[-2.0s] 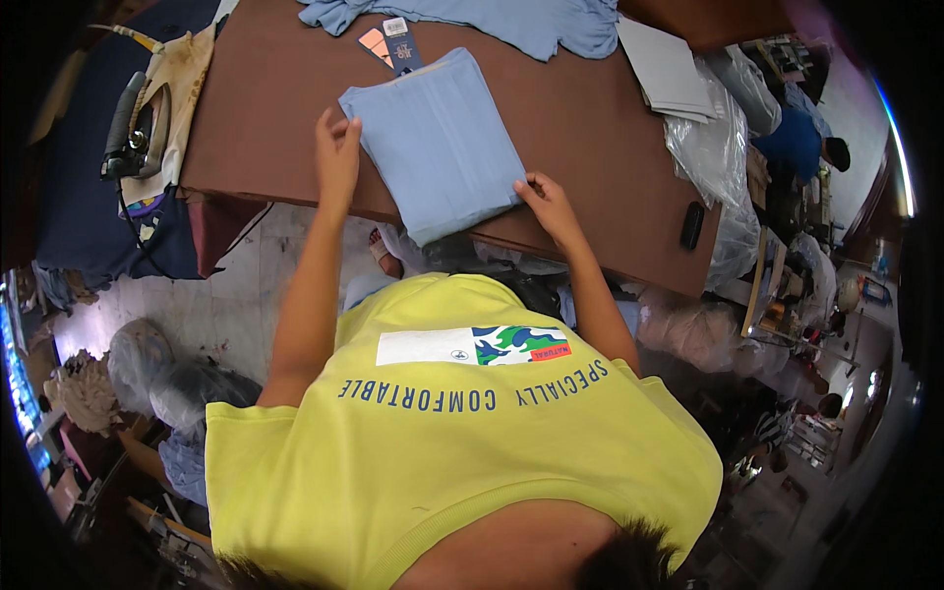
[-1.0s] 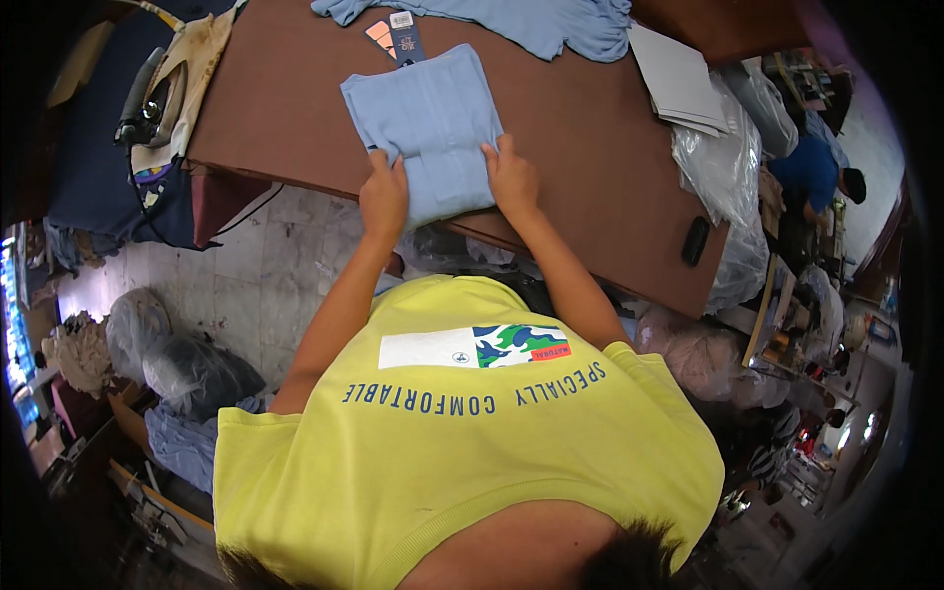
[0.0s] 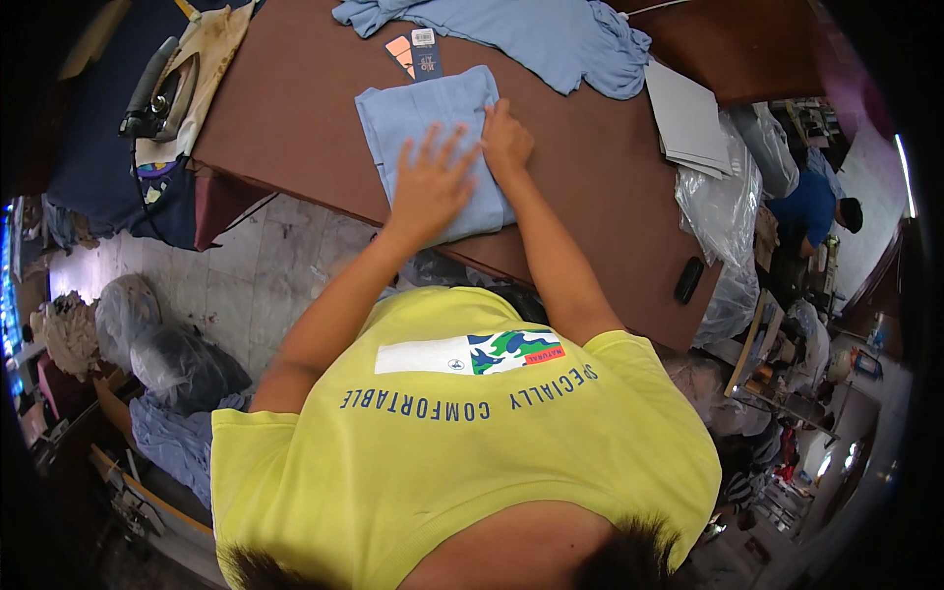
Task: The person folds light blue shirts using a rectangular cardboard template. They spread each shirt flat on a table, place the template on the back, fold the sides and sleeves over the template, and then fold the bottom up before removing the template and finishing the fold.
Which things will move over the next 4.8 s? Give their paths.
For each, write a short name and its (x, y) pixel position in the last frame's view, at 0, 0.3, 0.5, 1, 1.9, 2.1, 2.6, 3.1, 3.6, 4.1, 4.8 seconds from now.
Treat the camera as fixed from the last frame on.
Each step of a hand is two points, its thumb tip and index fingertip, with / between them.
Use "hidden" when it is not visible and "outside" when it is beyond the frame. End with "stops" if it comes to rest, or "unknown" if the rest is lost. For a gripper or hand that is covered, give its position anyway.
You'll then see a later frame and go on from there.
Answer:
folded light blue shirt with tags: (435, 152) (438, 153) (436, 147) (437, 153) (585, 398) (606, 406) (584, 365) stops
light blue shirt with hang tag: (501, 27) (501, 27) (501, 27) (501, 27) (501, 27) (501, 27) (501, 27) (501, 27) (501, 27) outside (431, 87)
left hand: (461, 172)/(467, 137) (473, 189)/(473, 154) (470, 184)/(466, 153) (384, 110)/(356, 76) (607, 357)/(641, 365) (620, 376)/(634, 382) (548, 338)/(555, 342) (578, 265)/(581, 262) (553, 64)/(546, 55) (563, 68)/(556, 62) (391, 97)/(416, 99)
right hand: (486, 109)/(500, 115) (475, 105)/(485, 82) (448, 122)/(452, 93) (462, 87)/(480, 64) (598, 440)/(608, 431) (606, 438)/(615, 436) (536, 382)/(543, 379) (538, 391)/(547, 390) (571, 328)/(574, 323) (518, 262)/(519, 256) (399, 199)/(390, 177)

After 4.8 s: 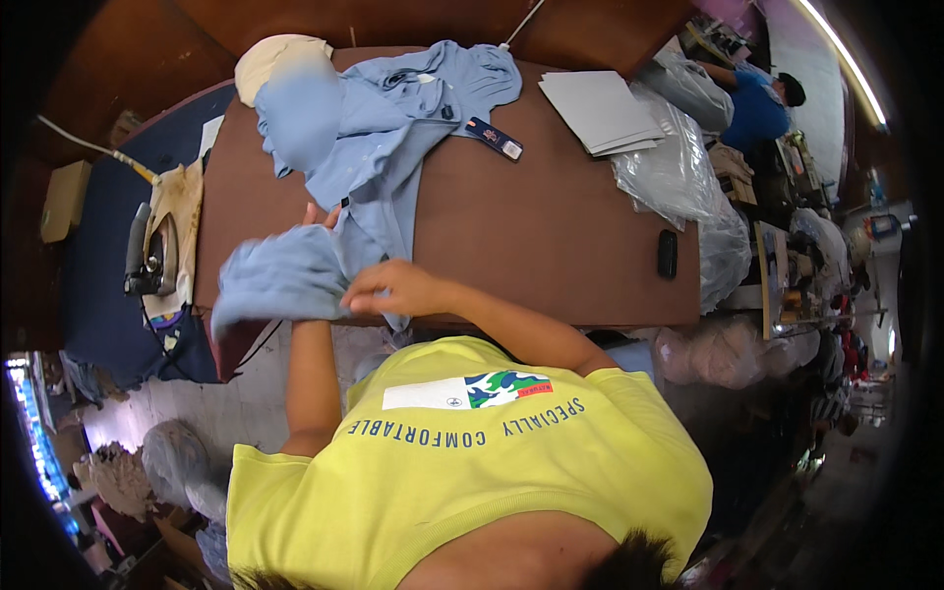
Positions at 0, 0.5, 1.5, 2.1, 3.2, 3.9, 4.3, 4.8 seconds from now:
light blue shirt with hang tag: (347, 199) (387, 210) (646, 61) (468, 231) (450, 228) (462, 222) (453, 217) (442, 224)
left hand: (331, 213)/(353, 207) (324, 269)/(323, 233) unknown
right hand: (366, 294)/(353, 279) (488, 180)/(482, 177) (770, 85)/(757, 60) (631, 268)/(641, 269) (592, 204)/(599, 175) (594, 184)/(599, 177) (595, 154)/(599, 153) (589, 140)/(602, 128)

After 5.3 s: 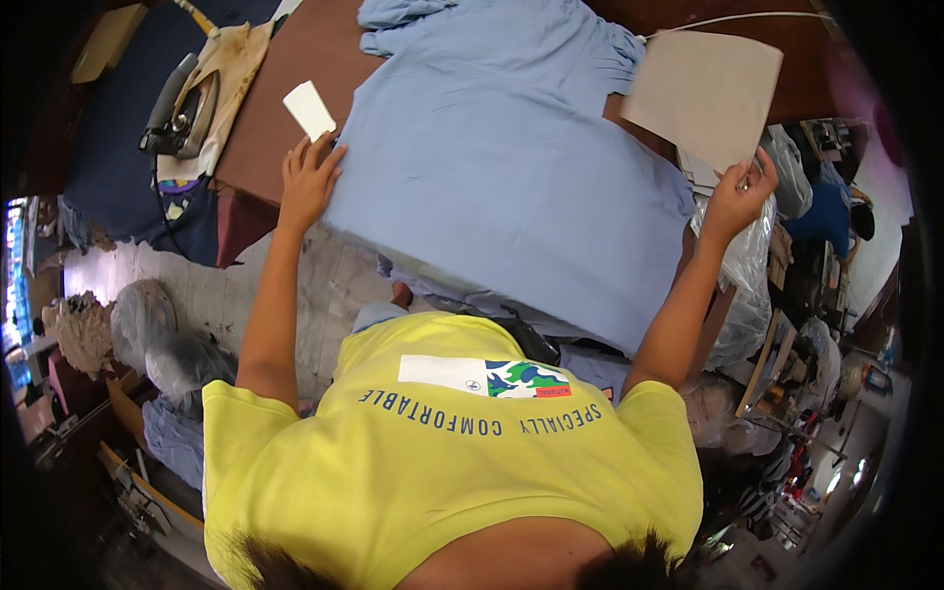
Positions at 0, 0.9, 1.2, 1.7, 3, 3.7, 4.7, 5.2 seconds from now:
light blue shirt with hang tag: (509, 184) (509, 184) (509, 184) (509, 184) (512, 219) (506, 228) (512, 210) (519, 213)
rectangular cardboard template: (704, 99) (409, 173) (408, 177) stops
left hand: (338, 167)/(342, 144) (417, 198)/(412, 165) (422, 194)/(413, 157) (443, 180)/(423, 148) (405, 196)/(400, 161) (402, 189)/(355, 151) (422, 166)/(400, 132) (370, 160)/(374, 129)
right hand: (734, 159)/(746, 146) (472, 243)/(479, 205) (471, 246)/(476, 208) (490, 202)/(490, 184) (480, 266)/(467, 254) (666, 267)/(687, 258) (700, 218)/(707, 224) (564, 285)/(556, 280)

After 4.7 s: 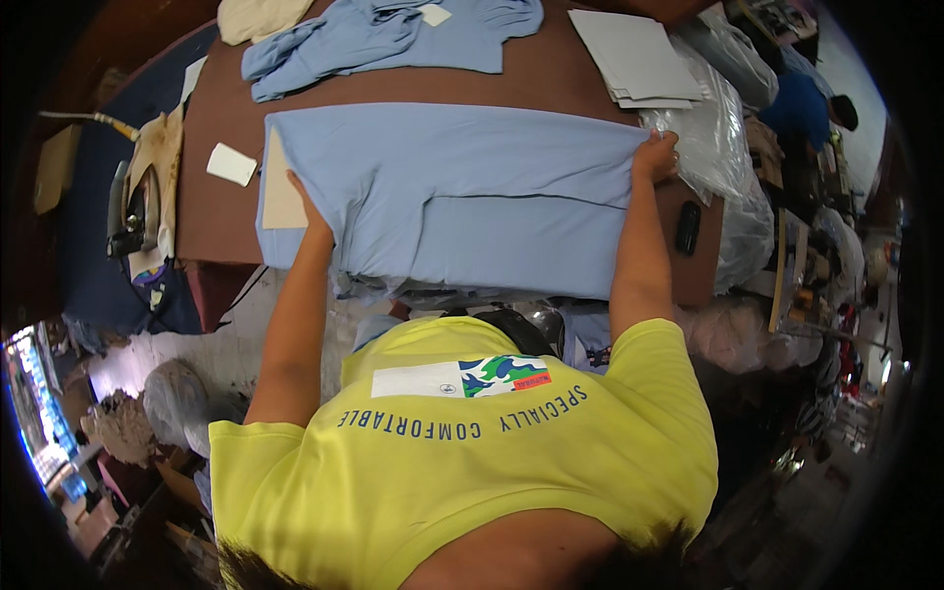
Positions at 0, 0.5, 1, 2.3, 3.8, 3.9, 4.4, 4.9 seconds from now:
light blue shirt with hang tag: (457, 192) (439, 195) (435, 201) (461, 191) (457, 193) (457, 193) (453, 209) (434, 194)
left hand: (350, 183)/(320, 160) (290, 198)/(280, 171) (339, 273)/(341, 266) (328, 146)/(314, 145) (300, 290)/(282, 279) (328, 281)/(305, 265) (343, 301)/(341, 297) (262, 189)/(279, 188)
right hand: (653, 132)/(664, 136) (507, 252)/(500, 248) (395, 328)/(400, 293) (578, 141)/(589, 143) (615, 302)/(620, 297) (602, 300)/(609, 290) (605, 311)/(602, 306) (682, 240)/(674, 233)

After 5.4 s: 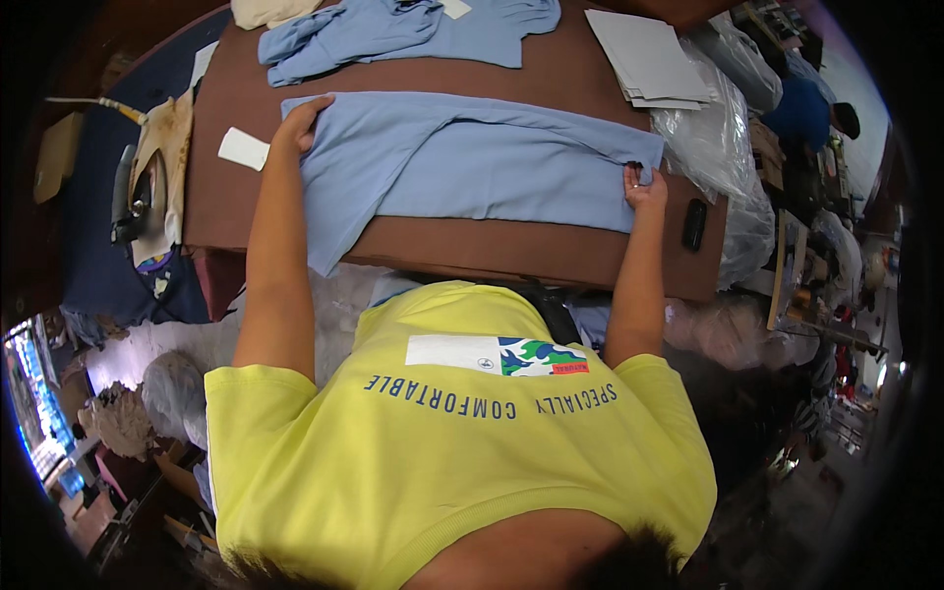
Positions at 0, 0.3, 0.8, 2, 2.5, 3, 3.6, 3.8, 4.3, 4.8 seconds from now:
light blue shirt with hang tag: (472, 159) (472, 162) (464, 161) (481, 154) (491, 156) (485, 157) (483, 156) (483, 158) (474, 160) (452, 157)
left hand: (334, 95)/(341, 101) (333, 94)/(341, 100) (316, 142)/(316, 112) (297, 137)/(301, 140) (288, 146)/(292, 147) (283, 149)/(288, 148) (463, 147)/(451, 114) (528, 168)/(522, 125) (538, 185)/(528, 133) (551, 184)/(557, 147)
right hand: (653, 162)/(644, 161) (641, 163)/(651, 157) (411, 236)/(406, 232) (627, 164)/(640, 162) (646, 208)/(650, 216) (647, 221)/(657, 220) (620, 175)/(647, 170) (627, 192)/(656, 191) (629, 177)/(634, 162) (569, 206)/(578, 173)

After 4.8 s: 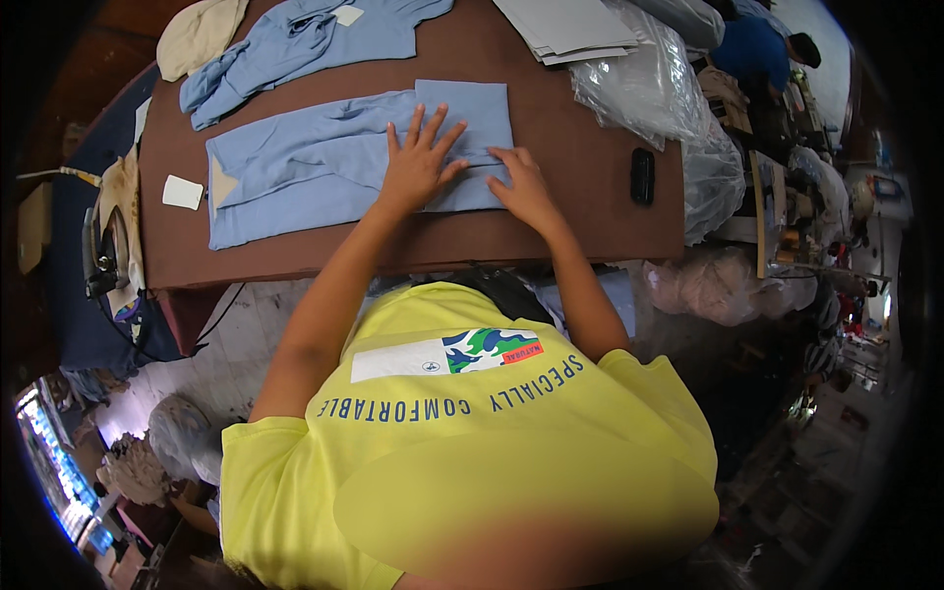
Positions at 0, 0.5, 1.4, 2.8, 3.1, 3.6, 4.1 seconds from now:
light blue shirt with hang tag: (369, 159) (373, 159) (376, 158) (351, 164) (329, 176) (284, 175) (282, 175)
left hand: (464, 164)/(462, 124) (492, 143)/(498, 128) (503, 137)/(497, 128) (503, 168)/(511, 149) (391, 170)/(426, 142) (209, 217)/(215, 204) (225, 220)/(210, 216)
right hand: (490, 183)/(494, 147) (520, 158)/(517, 146) (517, 182)/(524, 174) (526, 121)/(495, 111) (489, 81)/(476, 76) (233, 128)/(245, 114) (266, 110)/(279, 99)

